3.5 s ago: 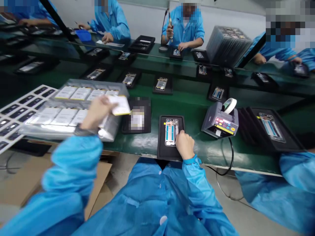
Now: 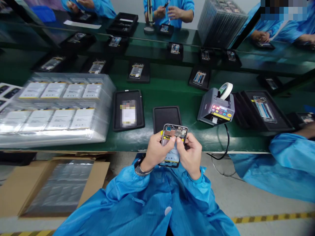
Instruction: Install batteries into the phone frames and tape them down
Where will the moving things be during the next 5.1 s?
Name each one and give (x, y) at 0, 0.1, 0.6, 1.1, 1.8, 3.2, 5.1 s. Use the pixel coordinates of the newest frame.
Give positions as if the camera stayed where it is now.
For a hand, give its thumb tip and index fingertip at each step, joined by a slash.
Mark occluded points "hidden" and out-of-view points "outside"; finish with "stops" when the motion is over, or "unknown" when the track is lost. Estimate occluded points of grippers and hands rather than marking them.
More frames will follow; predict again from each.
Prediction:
white battery with yellow edges: (171, 151) (173, 152) (170, 139) (170, 136) (170, 124) (171, 127) (138, 65)
open phone frame: (172, 146) (174, 146) (170, 138) (170, 135) (169, 122) (171, 125) (138, 64)
open phone frame: (199, 77) (199, 77) (199, 77) (199, 77) (199, 77) (199, 77) (178, 77)
black phone tray: (199, 79) (199, 79) (199, 79) (199, 79) (199, 79) (199, 79) (181, 80)
left hand: (175, 138)/(175, 138) (176, 137)/(175, 137) (172, 138)/(171, 132) (172, 135)/(171, 129) (171, 122)/(169, 116) (172, 126)/(173, 119) (169, 86)/(166, 86)
right hand: (178, 138)/(177, 140) (177, 138)/(176, 140) (223, 121)/(221, 126) (218, 120)/(217, 124) (175, 135)/(176, 138) (173, 132)/(174, 129) (197, 125)/(196, 122)

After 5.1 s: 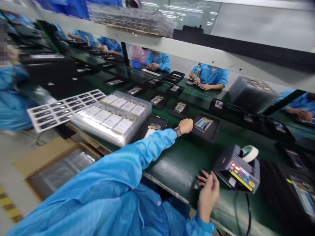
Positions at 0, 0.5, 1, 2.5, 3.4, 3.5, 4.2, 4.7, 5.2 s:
white battery with yellow edges: hidden hidden (114, 100) (187, 165) (182, 180) (182, 180) (181, 182) (182, 184) (184, 180)
open phone frame: (203, 124) (186, 159) (186, 158) (188, 164) (185, 176) stops
black phone tray: (205, 127) (186, 165) (186, 163) (196, 161) stops
right hand: (211, 176)/(210, 173) (198, 179)/(203, 175) (191, 166)/(192, 170) (188, 177)/(194, 171) (192, 178)/(192, 175) (192, 178)/(191, 175) (192, 174)/(192, 173) (192, 176)/(192, 174) (194, 168)/(192, 170)

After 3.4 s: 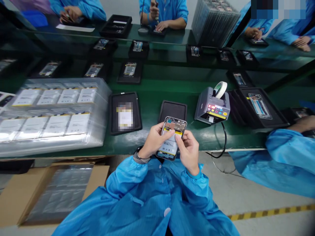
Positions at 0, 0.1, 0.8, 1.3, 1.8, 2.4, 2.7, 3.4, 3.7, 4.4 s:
white battery with yellow edges: (170, 142) (170, 143) (169, 144) (171, 145) (172, 141) (168, 133) (169, 129) (168, 124) (168, 124) (171, 125)
open phone frame: (171, 138) (171, 138) (170, 139) (172, 140) (172, 137) (168, 131) (169, 128) (168, 122) (168, 122) (171, 123)
left hand: (176, 132)/(174, 129) (176, 132)/(174, 129) (174, 132)/(173, 131) (175, 134)/(174, 133) (175, 132)/(174, 128) (169, 128)/(169, 127) (170, 125)/(169, 123) (169, 121)/(169, 117) (169, 121)/(169, 117) (172, 119)/(172, 119)
right hand: (178, 136)/(177, 134) (178, 136)/(176, 133) (176, 133)/(176, 132) (177, 135)/(176, 133) (177, 127)/(176, 128) (214, 117)/(211, 124) (212, 119)/(212, 124) (173, 135)/(174, 138) (173, 135)/(176, 138) (174, 129)/(173, 131)

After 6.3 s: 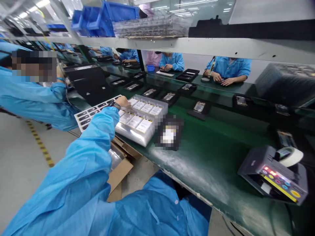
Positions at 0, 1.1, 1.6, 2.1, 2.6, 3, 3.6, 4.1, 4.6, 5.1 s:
white battery with yellow edges: (131, 102) (133, 103) (142, 108) (155, 116) (198, 165) (199, 167) (198, 178) (200, 182) (199, 185) (193, 176)
open phone frame: outside outside (198, 155) (198, 159) (204, 163) (202, 165) (201, 173) (202, 178) (201, 180) (197, 174)
black phone tray: outside outside (202, 160) (207, 159) stops

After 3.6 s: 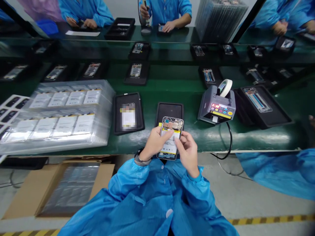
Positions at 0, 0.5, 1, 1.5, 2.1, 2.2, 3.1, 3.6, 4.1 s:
white battery with yellow edges: (169, 142) (171, 146) (170, 149) (166, 143) (166, 137) (166, 136) (168, 126) (168, 127) (168, 130)
open phone frame: (170, 138) (172, 141) (171, 144) (167, 140) (167, 136) (167, 135) (166, 125) (167, 126) (166, 128)
left hand: (176, 131)/(174, 131) (177, 135)/(175, 136) (174, 136)/(175, 137) (171, 131)/(169, 133) (169, 133)/(168, 129) (169, 133)/(168, 128) (168, 123)/(167, 116) (170, 124)/(169, 119) (168, 139)/(164, 123)
right hand: (176, 138)/(178, 134) (178, 136)/(179, 133) (177, 136)/(179, 135) (195, 129)/(194, 130) (216, 118)/(216, 124) (218, 119)/(217, 123) (173, 138)/(175, 141) (171, 139)/(177, 131) (167, 135)/(170, 134)

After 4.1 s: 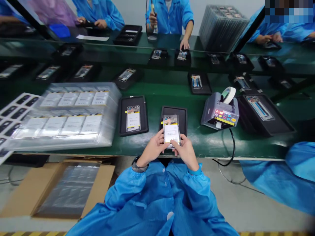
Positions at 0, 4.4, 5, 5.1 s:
white battery with yellow edges: (171, 134) (134, 78) stops
open phone frame: (171, 132) (133, 77) stops
clear plastic battery tray: (66, 111) (63, 186) (25, 206) (25, 206)
black tray with phone frame: (198, 83) hidden (165, 78) (168, 74)
left hand: (172, 143)/(168, 127) (69, 184)/(70, 185) (87, 121)/(85, 124) (91, 122)/(86, 126)

